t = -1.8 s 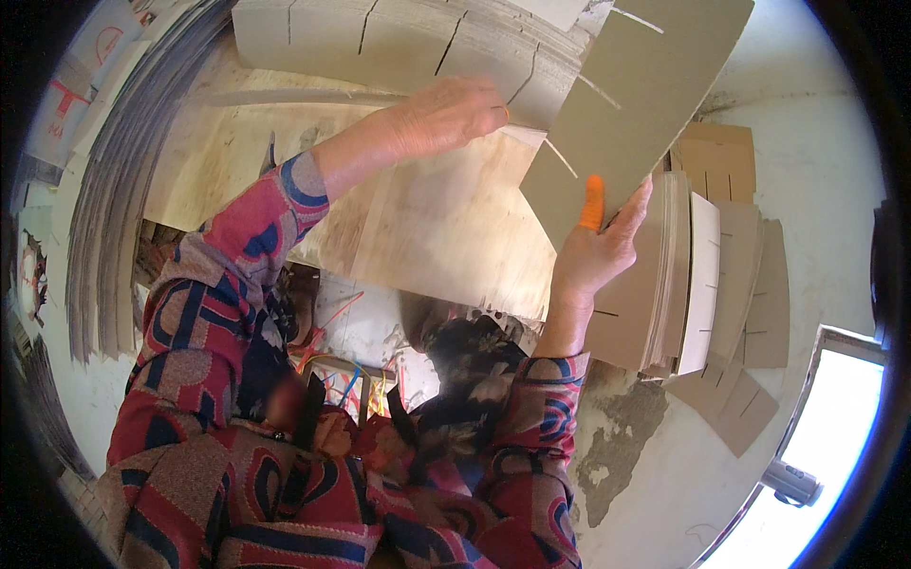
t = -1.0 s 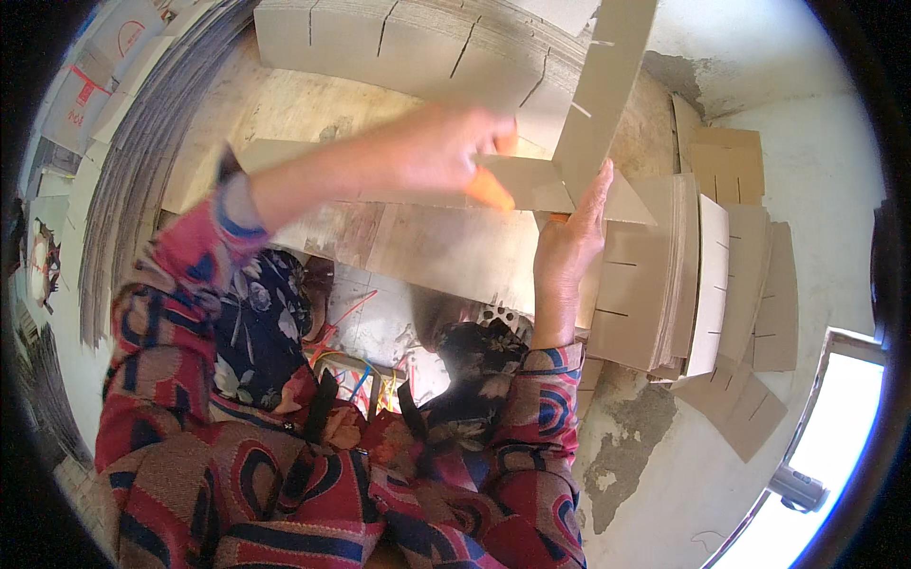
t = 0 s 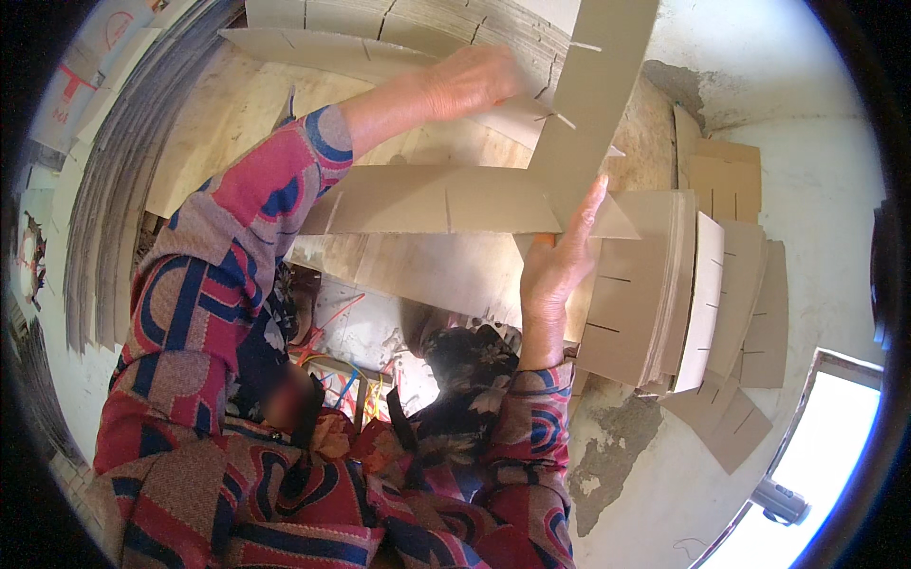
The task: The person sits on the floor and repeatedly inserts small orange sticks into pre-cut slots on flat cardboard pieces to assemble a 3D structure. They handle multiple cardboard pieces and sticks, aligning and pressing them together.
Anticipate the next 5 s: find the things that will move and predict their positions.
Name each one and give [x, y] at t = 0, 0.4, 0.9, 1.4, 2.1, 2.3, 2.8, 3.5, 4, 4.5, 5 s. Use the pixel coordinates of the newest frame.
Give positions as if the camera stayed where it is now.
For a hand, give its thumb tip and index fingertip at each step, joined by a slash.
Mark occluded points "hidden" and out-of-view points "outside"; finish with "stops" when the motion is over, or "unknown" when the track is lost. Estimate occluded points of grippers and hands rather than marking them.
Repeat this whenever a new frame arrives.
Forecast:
short slotted cardboard piece: [587, 114] [616, 113] [611, 117] [582, 129] [581, 148] [581, 147] [576, 140] [562, 168] [557, 177] [529, 213] [528, 256]
long slotted cardboard strip: [441, 199] [441, 203] [446, 206] [439, 208] [408, 232] [431, 231] [428, 229] [406, 269] [407, 285] [407, 293] [401, 269]
long slotted cardboard strip: [406, 64] [401, 61] [407, 54] [406, 62] [430, 169] [449, 170] [445, 169] [428, 197] [422, 211] [415, 218] [393, 196]
long slotted cardboard strip: hidden hidden hidden hidden [403, 39] [403, 39] [405, 45] [390, 72] [395, 81] [410, 131] [378, 114]
left hand: [496, 94]/[496, 92] [499, 82]/[500, 79] [487, 80]/[489, 76] [505, 98]/[505, 95] [488, 80]/[500, 42] [490, 80]/[504, 49] [499, 66]/[499, 63] [506, 91]/[504, 91] [513, 88]/[498, 83] [482, 125]/[474, 114] [346, 252]/[346, 210]
right hand: [544, 225]/[602, 178] [555, 229]/[619, 189] [554, 229]/[618, 188] [547, 228]/[604, 181] [538, 269]/[587, 216] [539, 264]/[586, 211] [536, 255]/[585, 208] [536, 295]/[571, 236] [541, 317]/[569, 246] [554, 305]/[556, 245] [632, 314]/[652, 308]

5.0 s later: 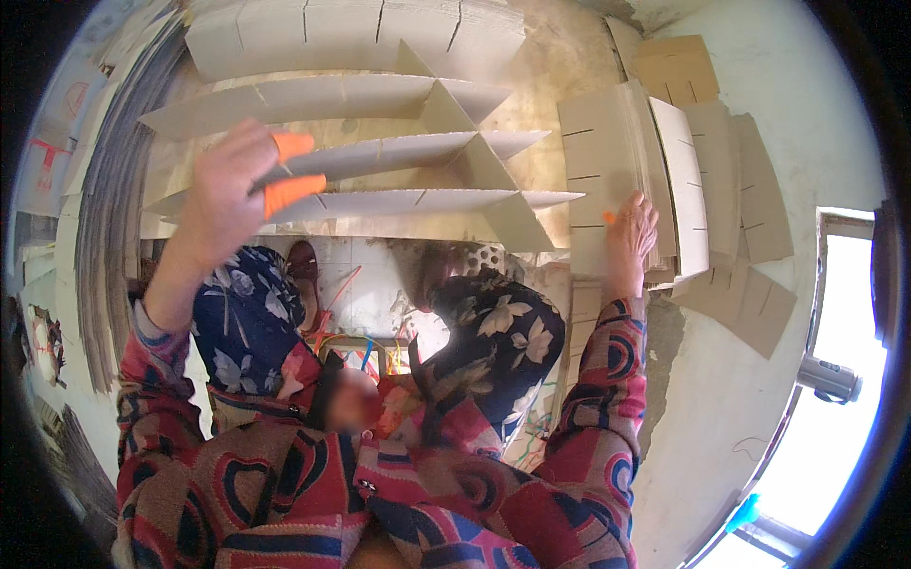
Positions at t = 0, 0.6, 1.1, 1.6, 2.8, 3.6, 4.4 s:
long slotted cardboard strip: [373, 203] [373, 203] [332, 216] [326, 222] [344, 209] [344, 209] [309, 216]
short slotted cardboard piece: [598, 178] [614, 170] [482, 113] [447, 121] [397, 158] stops
short slotted cardboard piece: hidden hidden hidden hidden [599, 175] [674, 125] [298, 141]
left hand: [309, 187]/[300, 149] [333, 189]/[320, 174] [346, 198]/[333, 195] [347, 204]/[334, 198] [341, 209]/[326, 190] [295, 209]/[277, 188] [299, 207]/[288, 202]
right hand: [617, 212]/[635, 202] [641, 192]/[657, 208] [533, 156]/[557, 89] [491, 146]/[497, 83] [626, 179]/[646, 178] [669, 172]/[674, 184] [348, 163]/[326, 100]

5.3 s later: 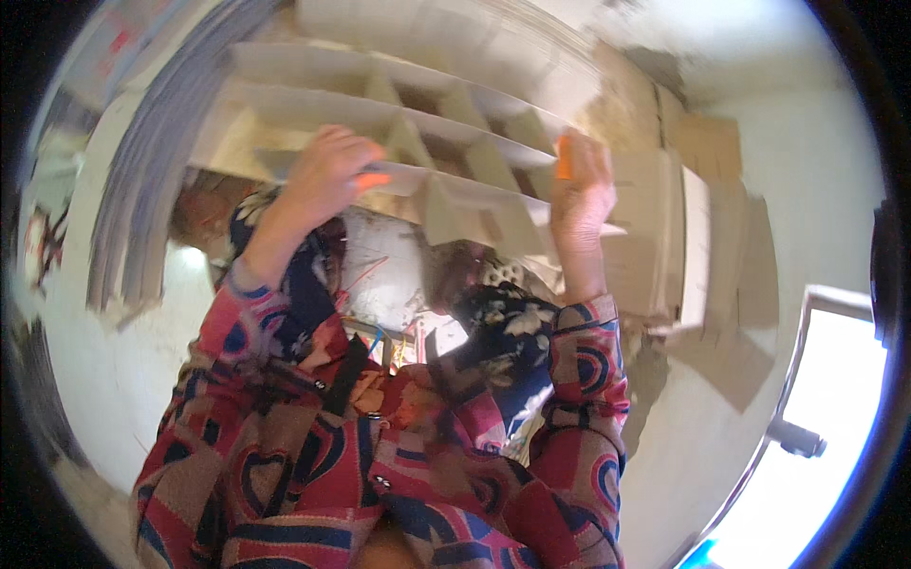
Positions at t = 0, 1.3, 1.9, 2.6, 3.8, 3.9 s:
short slotted cardboard piece: hidden [627, 222] [627, 222] [699, 206] [373, 83] [366, 85]
left hand: [381, 179]/[375, 160] [347, 168]/[339, 142] [347, 168]/[340, 144] [366, 166]/[356, 133] [216, 160]/[234, 146] [215, 162]/[234, 147]
right hand: [562, 147]/[564, 136] [645, 257]/[648, 258] [643, 251]/[648, 247] [691, 231]/[696, 234] [388, 90]/[410, 7] [381, 90]/[400, 9]

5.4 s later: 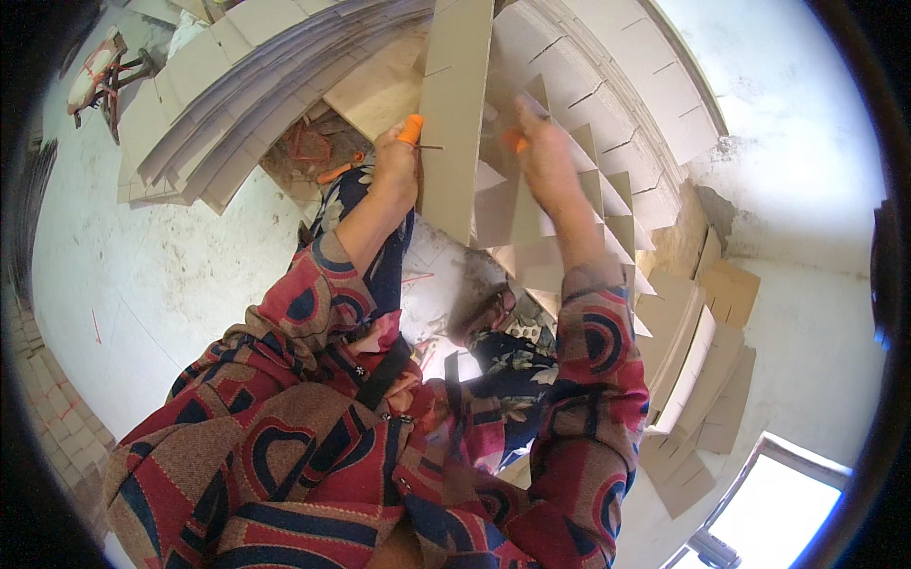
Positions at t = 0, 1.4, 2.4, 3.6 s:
long slotted cardboard strip: [520, 213] [543, 174] hidden hidden
short slotted cardboard piece: hidden [707, 333] [677, 245] [699, 252]
long slotted cardboard strip: hidden hidden [573, 109] [572, 134]
left hand: [417, 113]/[433, 122] [559, 159]/[559, 154] [613, 150]/[625, 135] [602, 160]/[605, 156]
right hand: [513, 135]/[514, 103] [687, 346]/[691, 317] [659, 274]/[685, 280] [665, 278]/[693, 282]

